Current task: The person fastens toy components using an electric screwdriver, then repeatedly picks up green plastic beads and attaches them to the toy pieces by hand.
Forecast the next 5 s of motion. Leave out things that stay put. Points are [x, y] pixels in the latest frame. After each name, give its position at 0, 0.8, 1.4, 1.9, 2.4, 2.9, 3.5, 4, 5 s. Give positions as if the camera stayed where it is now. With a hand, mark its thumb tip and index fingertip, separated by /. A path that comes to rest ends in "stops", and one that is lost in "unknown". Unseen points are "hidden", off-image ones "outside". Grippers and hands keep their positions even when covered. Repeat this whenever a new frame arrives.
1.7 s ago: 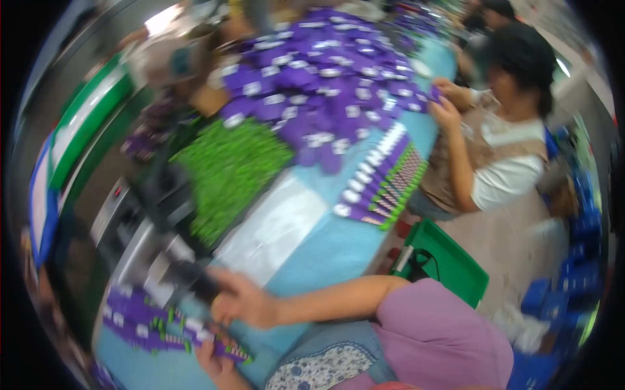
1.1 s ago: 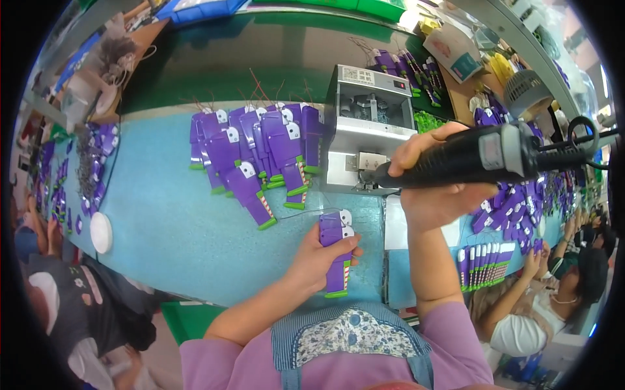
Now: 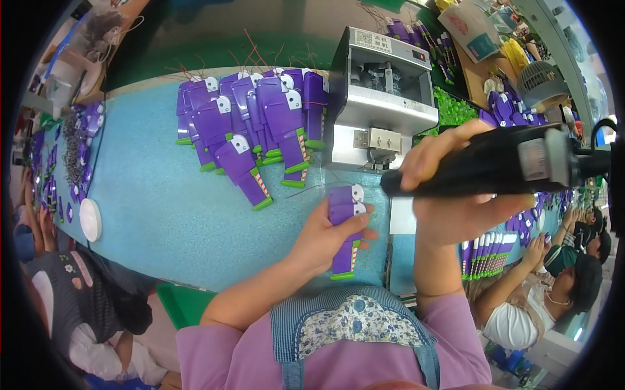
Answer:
black electric screwdriver: [483, 164] [455, 224] [478, 170] [445, 203] [488, 149] [453, 217] [496, 183] [440, 65] [437, 88]
pair of purple toy knives: [346, 229] [346, 231] [354, 236] [357, 241] [357, 234] [359, 238] [322, 240] [286, 223] [221, 135]
left hand: [365, 218]/[360, 203] [363, 228]/[356, 207] [371, 237]/[365, 206] [376, 240]/[369, 210] [378, 226]/[370, 210] [378, 228]/[370, 211] [316, 226]/[344, 223] [270, 209]/[306, 211] [209, 124]/[202, 116]
right hand: [538, 211]/[463, 122] [501, 269]/[438, 187] [528, 223]/[455, 133] [491, 274]/[422, 171] [533, 199]/[463, 110] [501, 267]/[432, 175] [555, 222]/[512, 130] [475, 53]/[446, 46] [484, 168]/[488, 157]

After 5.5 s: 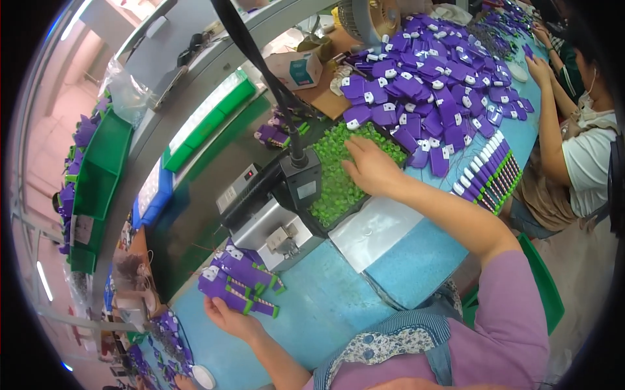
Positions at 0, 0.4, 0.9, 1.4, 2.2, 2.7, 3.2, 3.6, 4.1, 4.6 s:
purple toy knife: [247, 270] [268, 291] [290, 299] [289, 306] [297, 301] [301, 299] [299, 296] [299, 295] [300, 293] [299, 299]
left hand: [212, 299]/[207, 291] [259, 303]/[255, 292] [276, 301]/[277, 295] [279, 302]/[279, 290] [282, 299]/[287, 292] stops
right hand: [344, 163]/[348, 141] [326, 160]/[330, 149] [314, 173]/[308, 161] [318, 184]/[309, 179] [321, 204]/[302, 185] [316, 194]/[301, 184] [335, 180]/[320, 171] [331, 184]/[325, 175] [323, 146]/[322, 138] [357, 172]/[356, 181]

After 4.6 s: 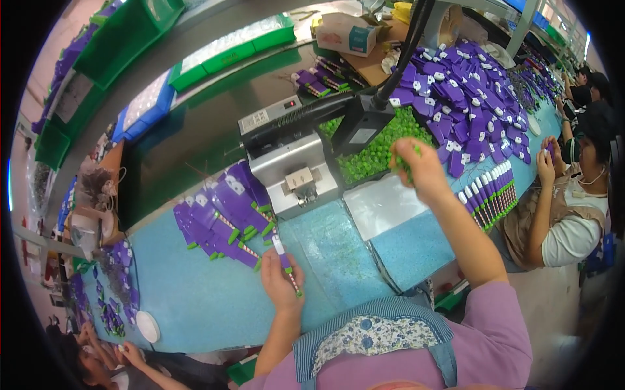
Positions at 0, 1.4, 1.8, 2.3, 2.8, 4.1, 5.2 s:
purple toy knife: [284, 259] [287, 264] [291, 253] [311, 243] [320, 239] [325, 252] [246, 212]
handful of green plastic beads: [405, 161] [330, 220] stops
green plastic bead: hidden hidden hidden [351, 246] [352, 259] [372, 249] hidden
left hand: [271, 255]/[281, 249] [275, 258]/[287, 250] [284, 259]/[299, 252] [338, 257]/[320, 243] [344, 258]/[333, 244] [353, 264]/[348, 250] [264, 220]/[242, 220]
right hand: [399, 142]/[391, 151] [328, 228]/[322, 219] [359, 239]/[354, 233] [355, 252]/[351, 237] [356, 264]/[354, 250] [373, 255]/[371, 244] [359, 226]/[354, 220]

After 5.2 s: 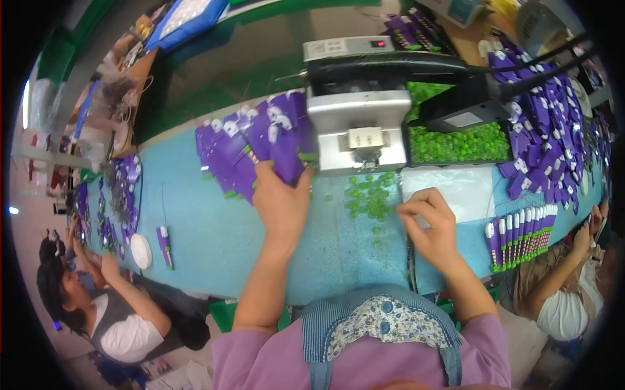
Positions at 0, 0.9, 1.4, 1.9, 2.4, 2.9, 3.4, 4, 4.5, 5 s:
purple toy knife: [285, 156] [323, 201] hidden hidden hidden [318, 228] [317, 227] [325, 248] [323, 254] [252, 178]
purple toy knife: hidden [352, 205] hidden hidden hidden [344, 232] [356, 216] [364, 231] [366, 237] [264, 170]
green plastic bead: hidden hidden hidden hidden hidden hidden [444, 203] [418, 246] [392, 259] hidden
left hand: [303, 171]/[277, 164] [362, 241]/[360, 231] [370, 231]/[368, 224] [379, 223]/[379, 216] [389, 231]/[389, 222] [355, 260]/[354, 246] [358, 251]/[357, 232] [385, 253]/[382, 238] [379, 260]/[375, 242] [303, 181]/[296, 179]
right hand: [409, 215]/[407, 208] [393, 267]/[397, 254] [381, 281]/[374, 270] [380, 285]/[373, 271] [384, 275]/[380, 269] [384, 278]/[388, 268] [446, 209]/[451, 203] [415, 253]/[419, 242] [392, 266]/[398, 260] [403, 216]/[402, 212]

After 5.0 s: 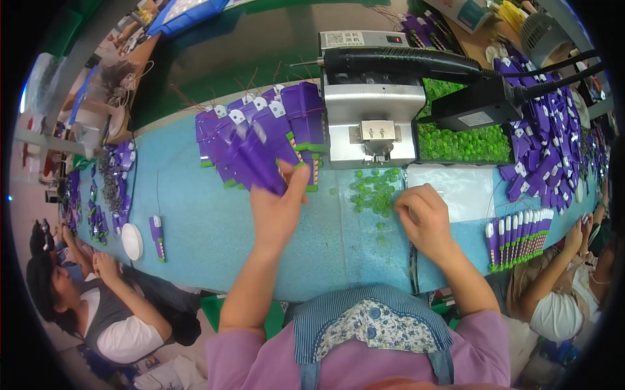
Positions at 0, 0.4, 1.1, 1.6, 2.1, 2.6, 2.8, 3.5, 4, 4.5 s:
purple toy knife: [249, 166] [256, 126] [240, 173] [152, 57] [134, 170] [184, 203] [187, 197] [108, 208] [262, 228] [238, 233]
purple toy knife: [262, 158] [266, 121] [255, 166] [163, 47] [141, 163] [192, 198] [196, 193] [111, 197] [272, 220] [250, 228]
purple toy knife: hidden [291, 118] [294, 167] [183, 39] [153, 154] [206, 188] [212, 184] [118, 182] [289, 206] [271, 214]
left hand: [302, 171]/[294, 169] [300, 145]/[286, 135] [308, 206]/[307, 179] [190, 47]/[199, 41] [156, 158]/[158, 151] [217, 196]/[215, 190] [224, 192]/[218, 185] [131, 177]/[129, 173] [309, 228]/[303, 219] [291, 230]/[283, 220]
right hand: [402, 210]/[402, 205] [404, 223]/[402, 210] [395, 224]/[392, 219] [388, 232]/[386, 227] [385, 243]/[383, 237] [386, 238]/[383, 231] [386, 237]/[384, 231] [390, 234]/[389, 229] [393, 232]/[391, 228] [384, 238]/[383, 229]

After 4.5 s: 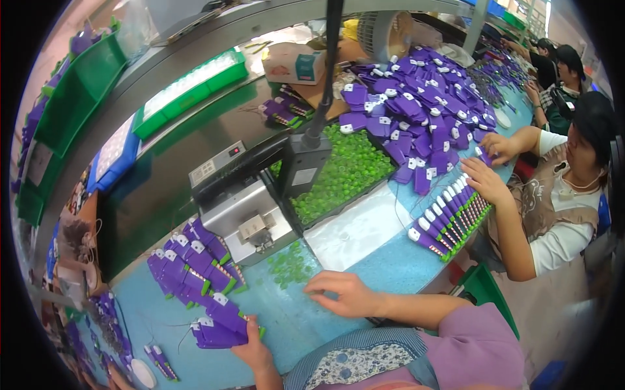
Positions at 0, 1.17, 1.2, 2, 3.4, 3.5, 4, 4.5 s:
purple toy knife: [212, 337] [246, 304] [246, 302] [249, 318] [203, 311] [205, 307] [232, 321] [241, 307]
purple toy knife: [219, 331] [256, 304] [257, 302] [264, 313] [206, 308] [208, 304] [242, 319] [252, 306]
purple toy knife: [229, 316] [276, 297] [279, 295] [286, 291] [210, 306] [211, 302] [257, 318] [268, 307]
purple toy knife: hidden hidden hidden hidden [215, 301] [214, 298] [277, 289] [291, 280]
green plastic bead: hidden hidden hidden hidden hidden hidden [314, 304] [332, 278]
left hand: [250, 322]/[241, 317] [292, 314]/[280, 300] [294, 312]/[282, 298] [305, 315]/[294, 299] [228, 305]/[209, 312] [229, 306]/[211, 312] [304, 316]/[286, 302] [305, 306]/[291, 290]
right hand: [315, 296]/[309, 290] [309, 318]/[305, 308] [311, 314]/[308, 304] [353, 241]/[352, 234] [321, 269]/[314, 267] [323, 268]/[316, 267] [319, 309]/[311, 297] [335, 283]/[332, 273]

